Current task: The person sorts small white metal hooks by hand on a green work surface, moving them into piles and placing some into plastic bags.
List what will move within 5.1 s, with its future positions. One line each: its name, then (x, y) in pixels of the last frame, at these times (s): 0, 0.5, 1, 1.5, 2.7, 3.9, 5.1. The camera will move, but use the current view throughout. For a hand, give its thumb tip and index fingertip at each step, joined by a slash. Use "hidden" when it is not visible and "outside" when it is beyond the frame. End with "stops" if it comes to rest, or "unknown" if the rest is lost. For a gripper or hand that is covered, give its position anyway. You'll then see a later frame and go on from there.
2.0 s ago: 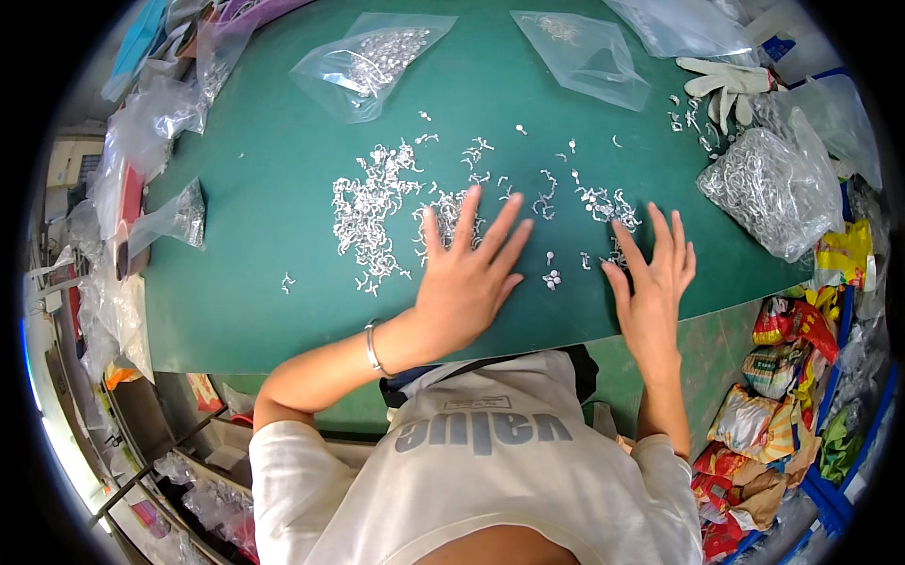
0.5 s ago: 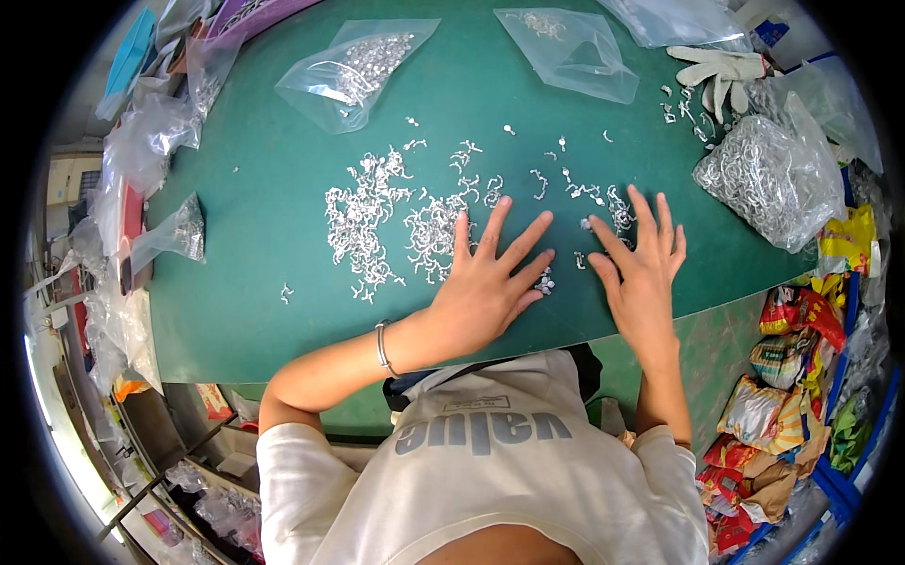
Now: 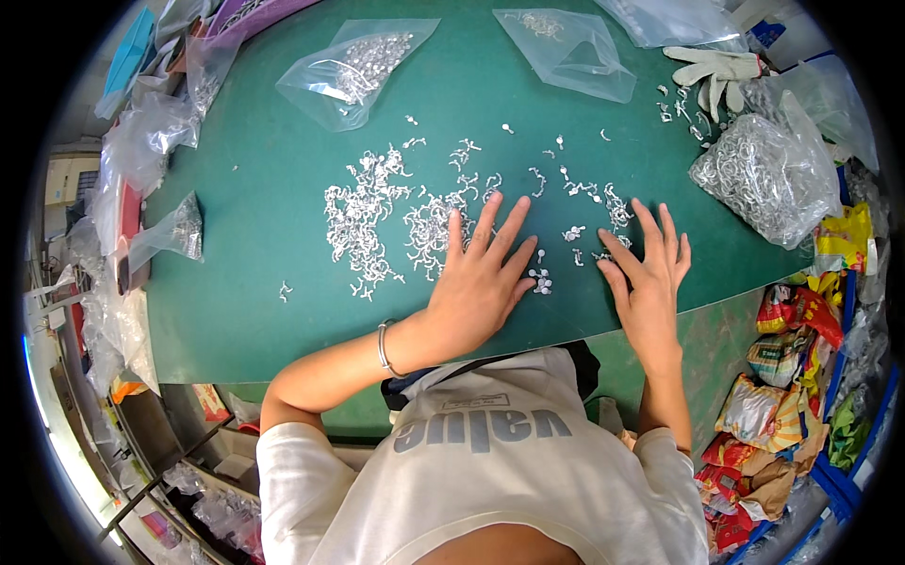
left hand: (525, 285)/(535, 240) (544, 275)/(563, 236) (534, 261)/(544, 218) (543, 276)/(556, 236) (538, 285)/(554, 248) (510, 206)/(514, 163) (537, 181)/(536, 142)
right hand: (602, 264)/(603, 236) (590, 261)/(592, 234) (576, 258)/(583, 221) (585, 247)/(598, 205) (592, 260)/(593, 225) (560, 281)/(557, 237) (570, 181)/(561, 146)

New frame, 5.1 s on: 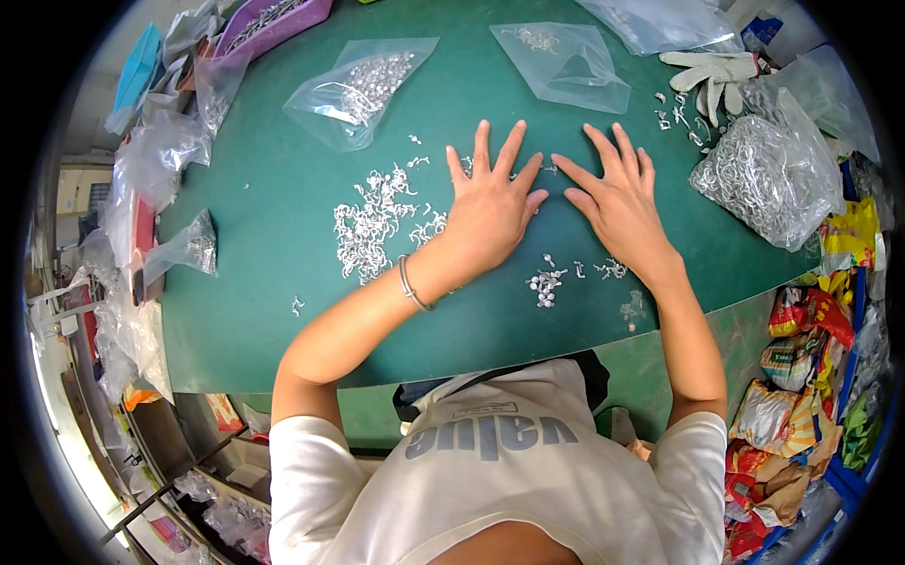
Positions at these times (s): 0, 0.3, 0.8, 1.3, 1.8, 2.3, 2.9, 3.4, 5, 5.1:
bunch of small round-headed metal pieces: (544, 285) (544, 285) (544, 285) (555, 279) (555, 284) (556, 289) (556, 289) (551, 283) (440, 405) (436, 397)
small cluster of white metal hooks: (610, 222) (610, 222) (610, 222) (610, 222) (626, 234) (629, 231) (625, 232) (615, 232) (626, 239) (626, 239)
left hand: (537, 195)/(535, 156) (545, 194)/(540, 158) (541, 234)/(539, 198) (546, 322)/(565, 273) (567, 270)/(594, 232) (570, 248)/(588, 222) (559, 263)/(564, 253) (539, 293)/(555, 275) (448, 371)/(479, 376) (441, 360)/(472, 366)
right hand: (570, 194)/(560, 159) (580, 250)/(578, 212) (573, 299)/(565, 262) (607, 298)/(603, 261) (625, 275)/(630, 235) (621, 258)/(626, 225) (621, 250)/(621, 233) (604, 263)/(606, 254) (501, 242)/(496, 234) (501, 242)/(497, 235)

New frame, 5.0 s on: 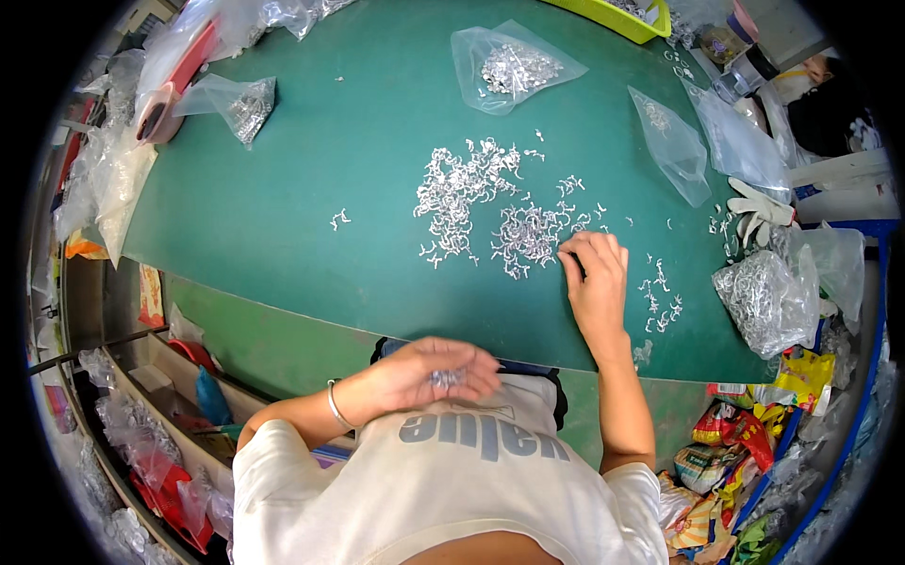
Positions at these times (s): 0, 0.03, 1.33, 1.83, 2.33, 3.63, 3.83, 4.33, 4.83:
bunch of small round-headed metal pieces: (445, 379) (448, 369) (484, 312) (498, 306) (444, 262) hidden hidden hidden hidden
medium pile of white metal hooks: (527, 236) (527, 236) (527, 236) (527, 236) (536, 240) (551, 241) (587, 222) (580, 229) (584, 228)
left hand: (472, 347)/(494, 364) (472, 335)/(494, 352) (509, 282)/(530, 285) (516, 269)/(539, 268) (452, 230)/(478, 227) (478, 286)/(500, 238) (466, 302)/(493, 269) (463, 310)/(487, 264) (418, 292)/(459, 262)
right hand: (562, 255)/(563, 247) (562, 255)/(564, 248) (552, 242)/(552, 226) (544, 273)/(543, 263) (549, 272)/(540, 247) (532, 210)/(534, 166) (516, 241)/(510, 194) (538, 294)/(526, 247) (533, 301)/(525, 259)

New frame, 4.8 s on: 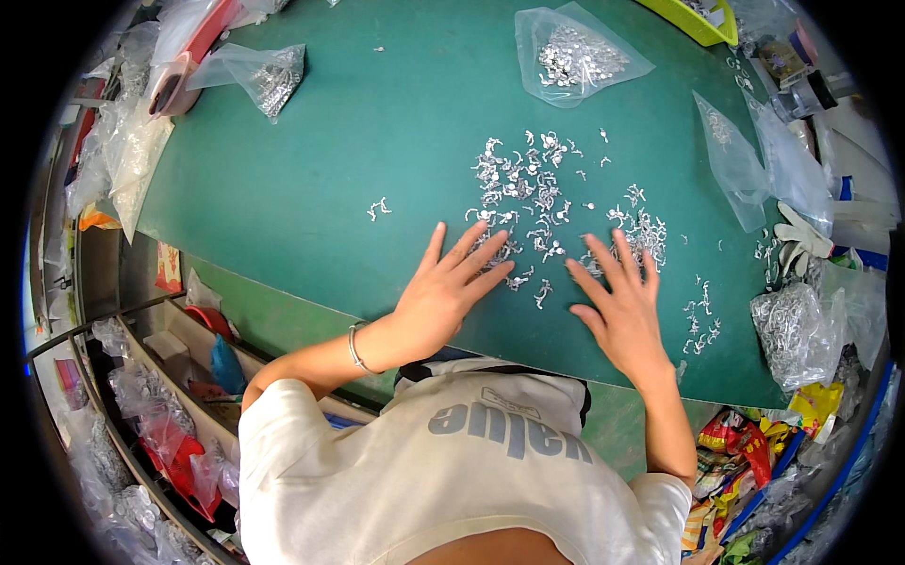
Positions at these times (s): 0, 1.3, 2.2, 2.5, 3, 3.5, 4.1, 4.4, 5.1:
left hand: (458, 290)/(505, 263) (454, 283)/(494, 251) (505, 309)/(559, 277) (511, 331)/(557, 301) (494, 311)/(513, 279) (493, 280)/(498, 257) (473, 272)/(478, 255) (465, 275)/(484, 257) (495, 255)/(509, 223)
right hand: (576, 309)/(574, 266) (588, 321)/(591, 291) (576, 286)/(582, 241) (580, 261)/(591, 217) (566, 256)/(562, 214) (562, 336)/(561, 289) (526, 305)/(517, 262) (532, 327)/(523, 281) (561, 245)/(560, 206)

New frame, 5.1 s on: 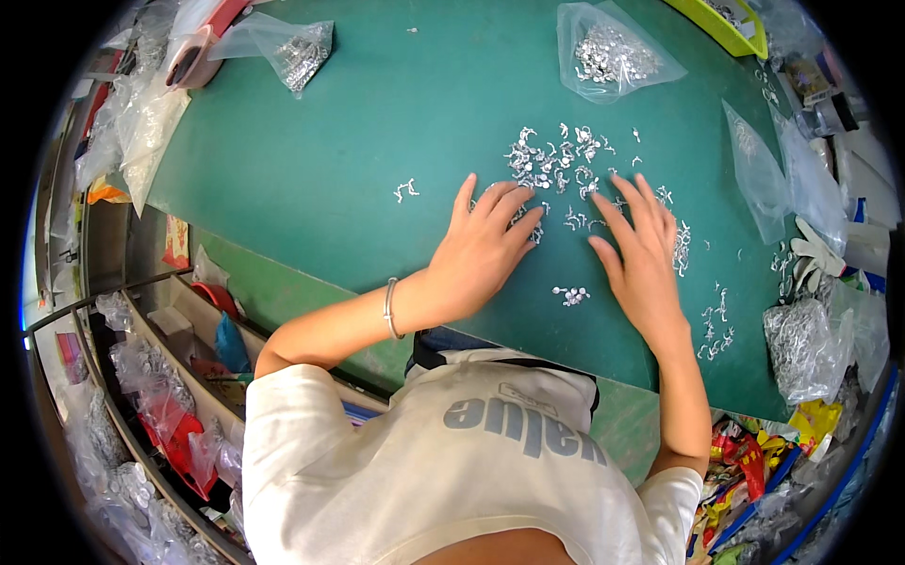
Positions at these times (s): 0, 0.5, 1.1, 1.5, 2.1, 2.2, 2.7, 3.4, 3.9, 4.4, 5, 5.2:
bunch of small round-headed metal pieces: (571, 295) (571, 295) (571, 295) (571, 295) (577, 297) (571, 303) hidden hidden (533, 323) (549, 320) (565, 312) (566, 311)
medium pile of white metal hooks: (677, 244) (677, 244) (677, 244) (662, 238) (666, 249) (666, 249) (666, 249) (661, 244) (661, 252) (670, 263) stops
left hand: (522, 246)/(539, 215) (524, 239)/(537, 223) (538, 254)/(541, 244) (556, 286)/(563, 275) (551, 297)/(576, 276) (549, 299)/(575, 278) (519, 365)/(542, 371) (529, 370)/(549, 384) (549, 289)/(574, 294) (565, 289)/(588, 291) (582, 281)/(604, 279) (582, 283)/(604, 282)
right hand: (588, 242)/(591, 203) (591, 230)/(589, 191) (603, 243)/(603, 206) (617, 280)/(617, 244) (595, 323)/(600, 283) (580, 339)/(585, 293) (546, 354)/(548, 296) (630, 247)/(641, 212) (624, 254)/(626, 241) (622, 258)/(629, 257) (649, 257)/(652, 246) (637, 246)/(639, 235)

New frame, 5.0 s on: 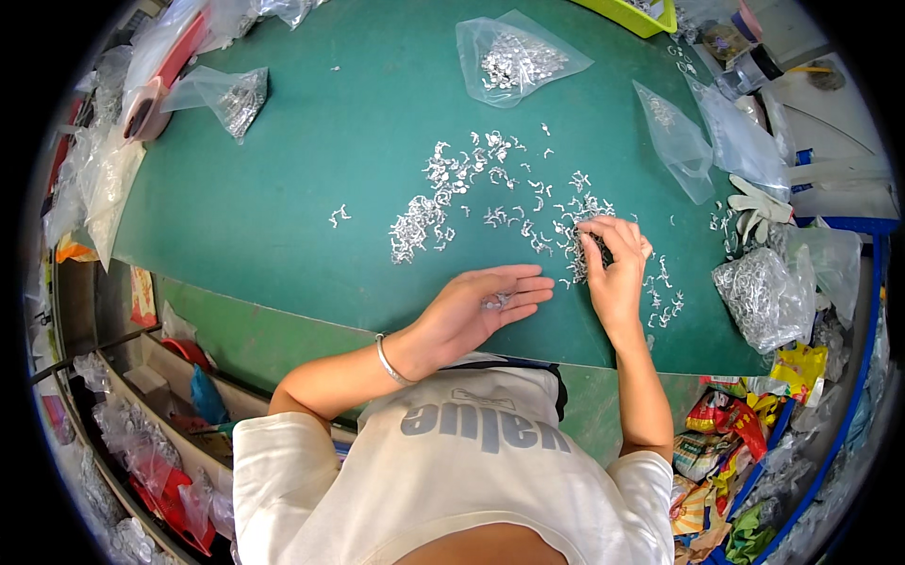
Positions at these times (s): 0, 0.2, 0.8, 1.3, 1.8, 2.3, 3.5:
bunch of small round-headed metal pieces: (496, 302) (498, 301) (497, 280) (481, 253) (487, 260) (486, 270) hidden
left hand: (512, 273)/(537, 269) (513, 275)/(538, 272) (501, 265)/(519, 252) (480, 239)/(491, 215) (492, 250)/(509, 234) (499, 244)/(518, 231) (469, 81)/(463, 67)
right hand: (579, 240)/(579, 229) (566, 233)/(565, 222) (534, 208)/(531, 191) (537, 203)/(540, 196) (555, 200)/(557, 195) (548, 220)/(541, 208) (536, 165)/(536, 142)

